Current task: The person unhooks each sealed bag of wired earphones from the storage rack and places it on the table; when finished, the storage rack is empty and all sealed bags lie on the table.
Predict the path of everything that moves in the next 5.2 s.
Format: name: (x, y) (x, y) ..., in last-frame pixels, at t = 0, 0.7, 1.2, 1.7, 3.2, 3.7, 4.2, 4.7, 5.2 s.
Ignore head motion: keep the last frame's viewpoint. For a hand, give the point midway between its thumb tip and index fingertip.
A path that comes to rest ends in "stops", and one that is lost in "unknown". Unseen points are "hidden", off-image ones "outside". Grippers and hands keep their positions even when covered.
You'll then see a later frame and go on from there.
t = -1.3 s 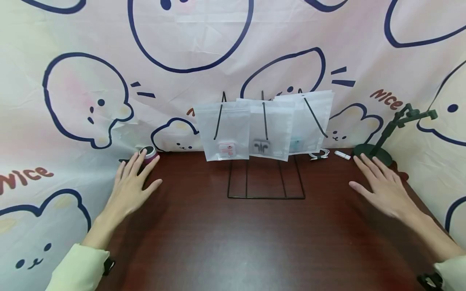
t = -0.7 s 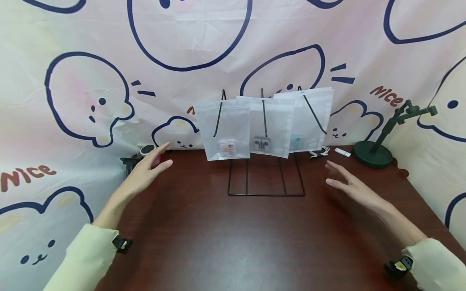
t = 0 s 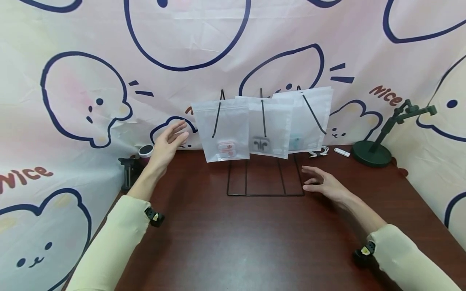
white sealed bag with pink earphones: (223, 130) (223, 129) (224, 130) (222, 136) (208, 178) (204, 178) (203, 176) (205, 178) (207, 180)
left hand: (182, 127) (190, 104) (193, 110) (192, 117) (171, 152) (168, 149) (172, 146) (180, 148) (184, 153)

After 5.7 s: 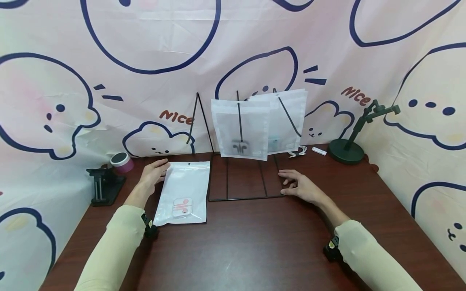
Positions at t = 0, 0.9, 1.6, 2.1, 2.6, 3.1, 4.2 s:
white sealed bag with dark gray earphones: (242, 129) (242, 129) (242, 129) (241, 130) (239, 135) (240, 148) (240, 186)
left hand: (163, 161) (171, 143) (199, 123) (208, 111) (208, 115) (210, 127) (201, 158)

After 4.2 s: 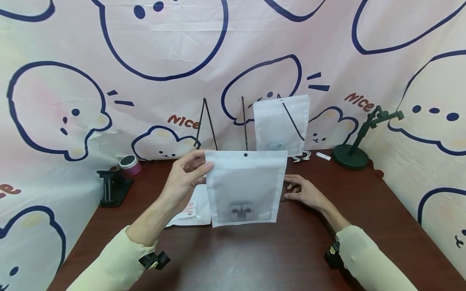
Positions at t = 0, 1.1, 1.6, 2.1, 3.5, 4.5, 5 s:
white sealed bag with dark gray earphones: (245, 188) (136, 195) (115, 202) (127, 196) (154, 201) (152, 197) (152, 197)
left hand: (208, 159) (97, 166) (80, 175) (97, 163) (141, 166) (170, 157) (201, 169)

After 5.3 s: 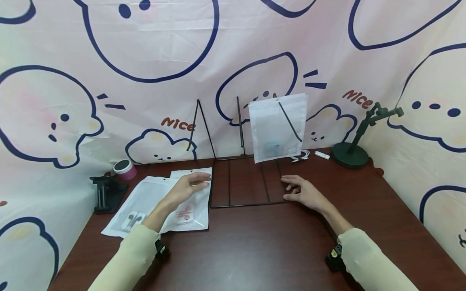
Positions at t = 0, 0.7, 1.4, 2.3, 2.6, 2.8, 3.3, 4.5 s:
white sealed bag with mint green earphones: (277, 129) (277, 129) (277, 129) (277, 129) (277, 129) (278, 128) (280, 130) (295, 163)
left hand: (204, 181) (208, 189) stops

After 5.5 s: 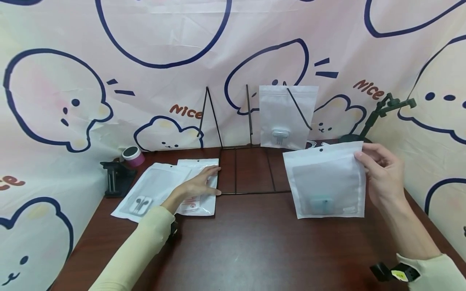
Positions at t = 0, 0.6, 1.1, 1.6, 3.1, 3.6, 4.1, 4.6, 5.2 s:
white sealed bag with light blue earphones: (288, 117) (288, 117) (288, 117) (288, 117) (288, 117) (288, 117) (289, 118) (291, 128) (299, 143)
right hand: (351, 148) (357, 147) (343, 149) (336, 155) (323, 124) (314, 99) (306, 94) (310, 103) (321, 120)

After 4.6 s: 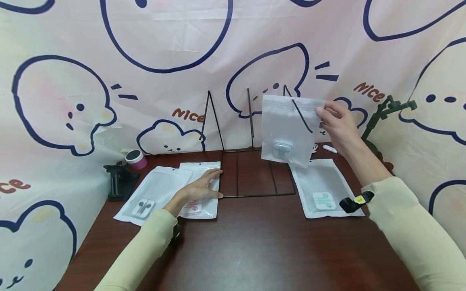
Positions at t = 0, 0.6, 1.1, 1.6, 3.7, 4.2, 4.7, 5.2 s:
white sealed bag with light blue earphones: (291, 130) (299, 146) (308, 159) (317, 164) (386, 186) (383, 190) (379, 194) (379, 194)
right hand: (311, 106) (321, 122) (333, 129) (347, 133) (404, 145) unknown

